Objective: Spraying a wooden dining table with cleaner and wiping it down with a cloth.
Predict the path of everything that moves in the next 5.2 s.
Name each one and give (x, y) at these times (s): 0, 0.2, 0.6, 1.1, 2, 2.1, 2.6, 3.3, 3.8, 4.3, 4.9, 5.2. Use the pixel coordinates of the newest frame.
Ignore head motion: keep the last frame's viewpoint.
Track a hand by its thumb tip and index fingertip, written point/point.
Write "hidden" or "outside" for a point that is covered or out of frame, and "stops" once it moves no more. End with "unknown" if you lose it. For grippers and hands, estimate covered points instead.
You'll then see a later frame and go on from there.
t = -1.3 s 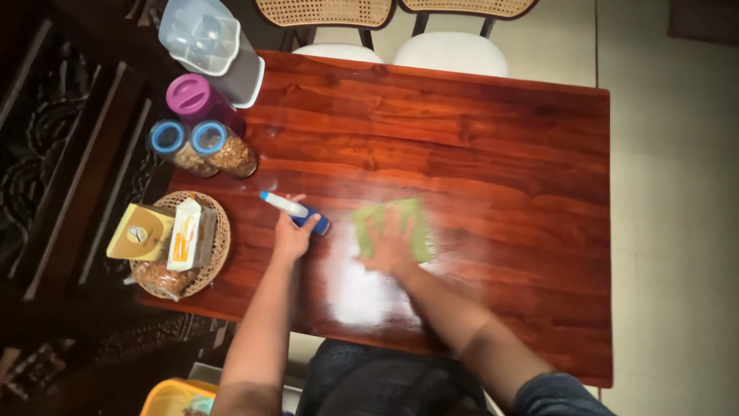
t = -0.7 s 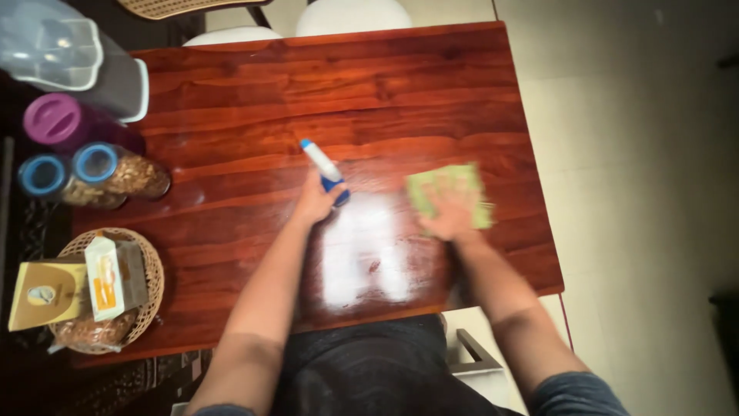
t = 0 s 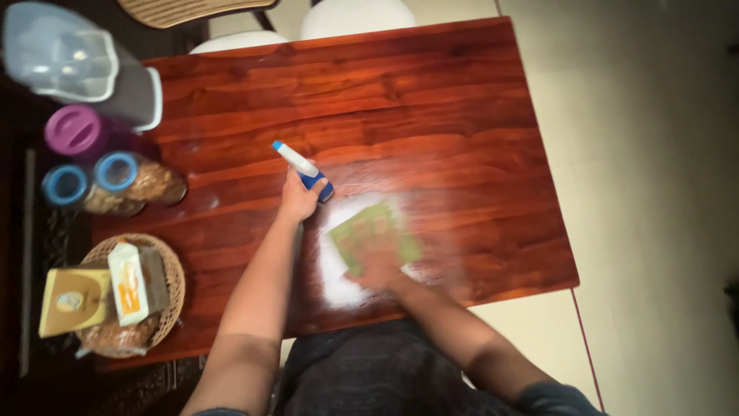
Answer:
blue and white spray bottle: (306, 172) (284, 177) (307, 173) (434, 161) (243, 211) (219, 224) (249, 210) (400, 210) (277, 263) (240, 203) (262, 227) (209, 204)
green cloth: (374, 238) (332, 277) (430, 246) (533, 226) (427, 228) (378, 231) (373, 258) (546, 208) (342, 228) (487, 213) (335, 191) (348, 249)
left hand: (325, 180)/(310, 161) (306, 186)/(289, 167) (326, 180)/(309, 162) (448, 180)/(435, 163) (267, 222)/(253, 204) (242, 232)/(225, 215) (270, 217)/(252, 199) (413, 228)/(403, 205) (301, 271)/(285, 255) (265, 205)/(244, 192) (284, 235)/(265, 216) (232, 208)/(211, 193)
right hand: (346, 277)/(344, 238) (323, 330)/(300, 299) (420, 286)/(402, 251) (505, 250)/(509, 216) (393, 254)/(400, 215) (348, 266)/(345, 228) (368, 298)/(347, 273) (505, 205)/(521, 182) (330, 271)/(312, 251) (469, 237)/(462, 210) (319, 226)/(303, 208) (355, 289)/(326, 275)

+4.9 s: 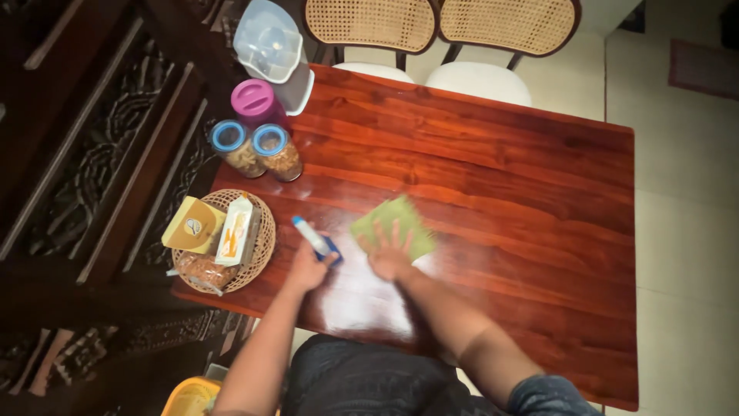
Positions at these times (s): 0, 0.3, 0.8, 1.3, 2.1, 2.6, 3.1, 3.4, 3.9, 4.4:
blue and white spray bottle: (319, 243) (282, 208) (318, 205) (272, 197) (272, 212) (270, 212) (276, 208) stops
green cloth: (393, 230) (390, 287) (424, 230) (329, 301) (318, 264) (413, 235) (328, 266) (389, 287) (407, 262) (405, 264)
left hand: (336, 256)/(325, 234) (299, 218)/(286, 200) (328, 223)/(319, 201) (281, 207)/(270, 185) (281, 226)/(272, 206) (278, 227)/(271, 204) (285, 224)/(275, 196) (286, 223)/(275, 195) (251, 301)/(247, 300) (197, 292)/(172, 282)
right hand: (369, 257)/(359, 236) (385, 327)/(363, 305) (389, 235)/(401, 211) (322, 349)/(301, 326) (297, 303)/(285, 281) (386, 252)/(391, 227) (312, 304)/(298, 282) (377, 324)/(366, 293) (382, 288)/(385, 258) (380, 289)/(384, 258)

